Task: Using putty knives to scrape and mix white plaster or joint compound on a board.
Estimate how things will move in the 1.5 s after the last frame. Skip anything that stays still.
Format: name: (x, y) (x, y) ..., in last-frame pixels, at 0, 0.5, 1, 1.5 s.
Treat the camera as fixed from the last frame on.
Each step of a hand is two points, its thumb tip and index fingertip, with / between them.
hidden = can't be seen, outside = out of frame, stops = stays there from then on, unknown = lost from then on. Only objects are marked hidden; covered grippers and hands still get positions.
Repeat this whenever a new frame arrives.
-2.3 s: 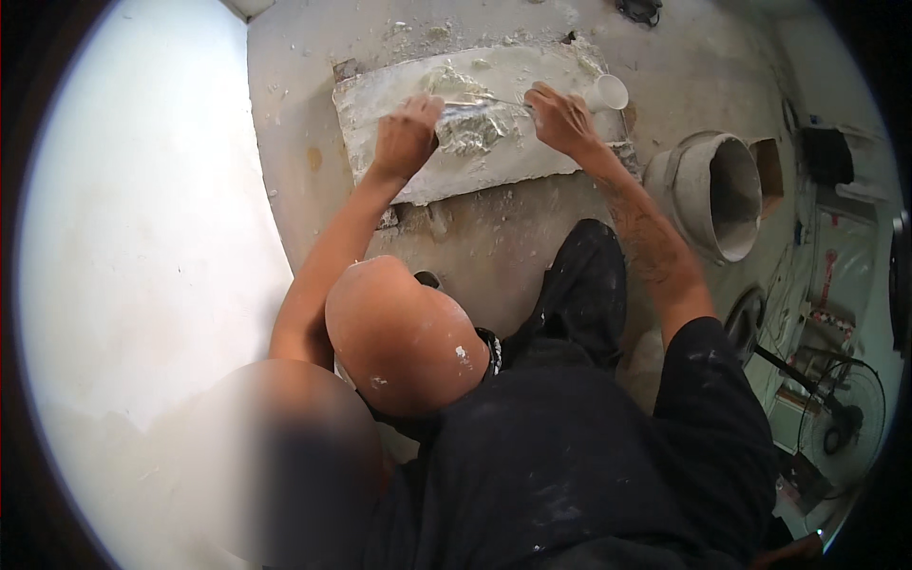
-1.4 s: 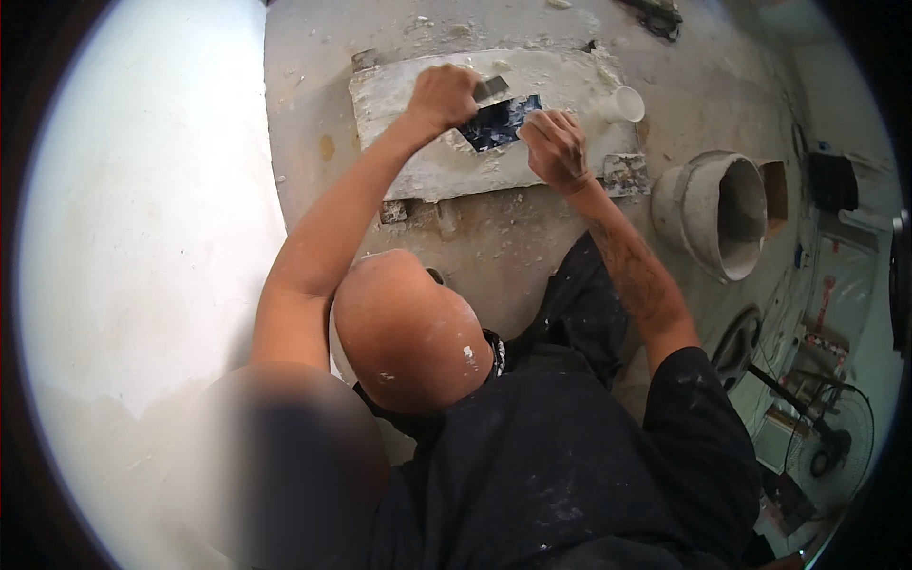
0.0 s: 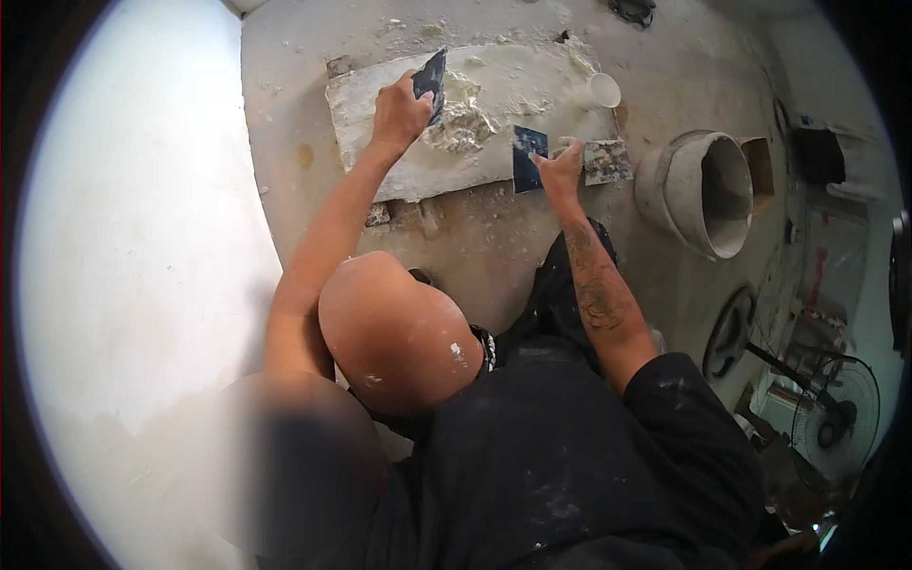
blue steel putty scraper: (430, 83) (452, 82) (444, 74) (460, 109)
blue steel putty scraper: (529, 158) (489, 90) (473, 92) (532, 136)
left hand: (427, 93)/(418, 78) (450, 89)/(438, 76) (438, 82)/(437, 73) (429, 117)/(431, 112)
right hand: (542, 152)/(554, 146) (493, 100)/(507, 91) (485, 102)/(493, 93) (548, 143)/(536, 130)

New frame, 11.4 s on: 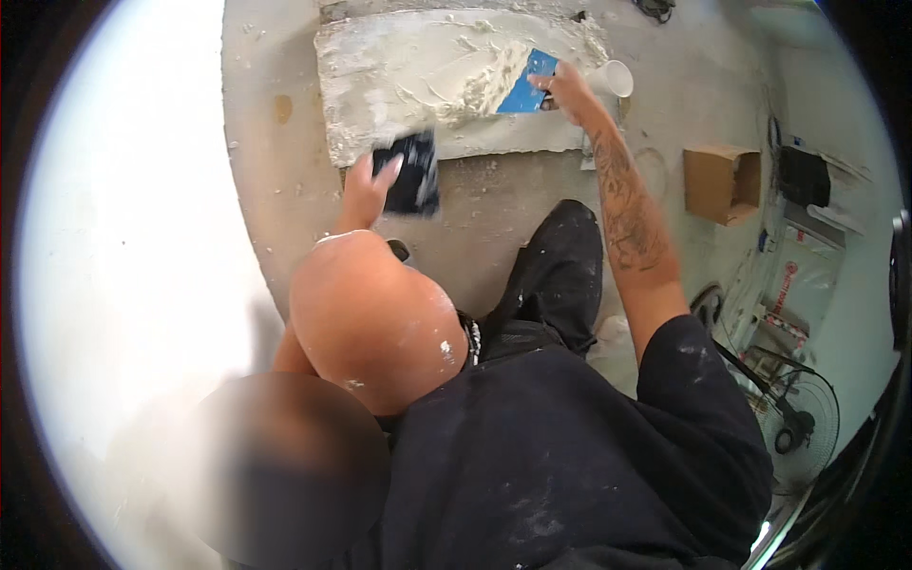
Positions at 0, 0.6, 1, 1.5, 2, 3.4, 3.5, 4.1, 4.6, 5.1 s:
blue steel putty scraper: hidden (447, 53) (460, 61) (475, 86) (464, 46) (469, 58) (448, 43) (445, 33) (446, 53) (499, 55)
blue steel putty scraper: (530, 85) (488, 47) (538, 82) (491, 70) (490, 79) (494, 39) (511, 47) (507, 75) (566, 61) (551, 62)
right hand: (526, 71)/(537, 83) (500, 55)/(504, 48) (564, 89)/(566, 83) (513, 77)/(503, 68) (507, 91)/(509, 89) (525, 48)/(520, 43) (530, 57)/(526, 52) (529, 84)/(533, 81) (576, 69)/(575, 65) (531, 54)/(503, 48)

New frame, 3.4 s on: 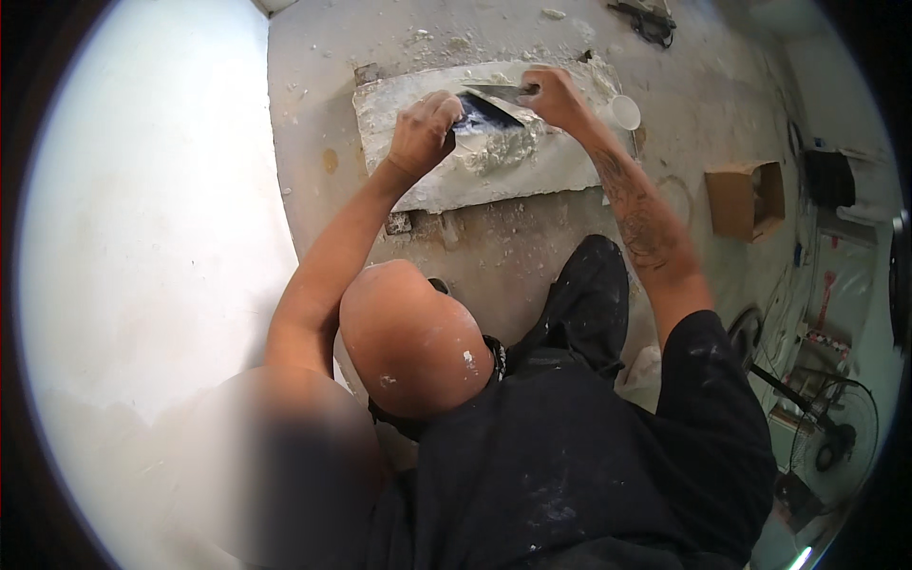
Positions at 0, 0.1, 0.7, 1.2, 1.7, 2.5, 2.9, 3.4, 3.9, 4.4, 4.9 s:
blue steel putty scraper: (483, 114) (464, 102) (463, 91) (466, 109) (503, 110) (516, 97) (499, 57) (453, 94) (461, 122) (471, 135) (468, 123)
blue steel putty scraper: (504, 93) (521, 98) (519, 125) (574, 103) (556, 108) (562, 87) (559, 122) (581, 95) (505, 98) (533, 109) (540, 171)
left hand: (446, 120)/(454, 111) (442, 111)/(444, 100) (451, 91)/(447, 78) (451, 110)/(453, 101) (493, 146)/(513, 134) (502, 128)/(519, 113) (489, 100)/(501, 79) (442, 85)/(432, 89) (458, 105)/(457, 101) (463, 121)/(464, 118) (449, 138)/(451, 133)
right hand: (533, 97)/(527, 94) (539, 105)/(534, 101) (539, 130)/(540, 128) (583, 109)/(583, 106) (537, 103)/(513, 101) (536, 97)/(516, 84) (534, 98)/(517, 109) (578, 107)/(585, 91) (541, 124)/(523, 109) (543, 131)/(532, 114) (579, 191)/(559, 170)

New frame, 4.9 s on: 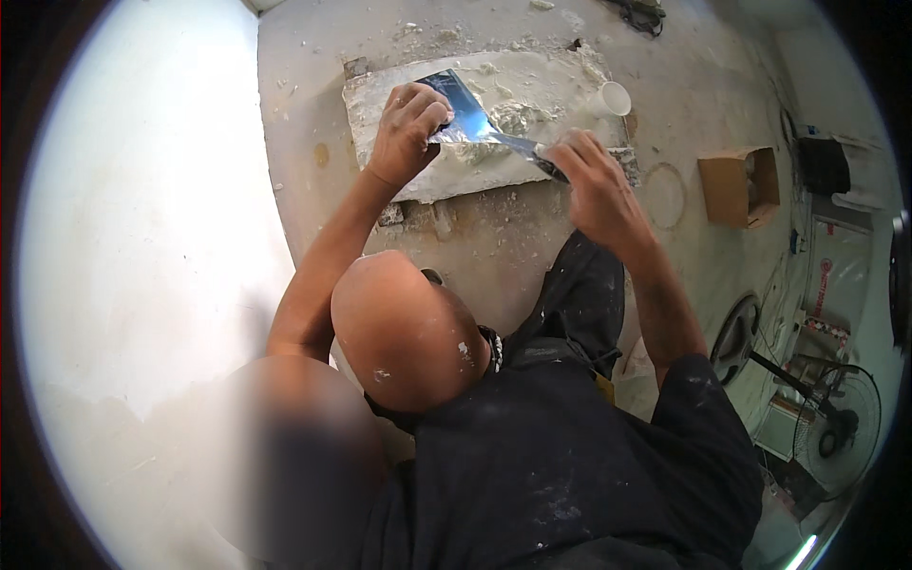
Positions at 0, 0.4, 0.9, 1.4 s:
blue steel putty scraper: (457, 108) (473, 125) (453, 122) (473, 112)
blue steel putty scraper: (533, 154) (508, 120) (521, 119) (523, 113)
left hand: (439, 124)/(441, 119) (467, 138)/(463, 132) (457, 113)/(447, 100) (481, 106)/(468, 94)
right hand: (573, 173)/(552, 152) (550, 144)/(532, 126) (538, 125)/(539, 123) (539, 130)/(540, 128)

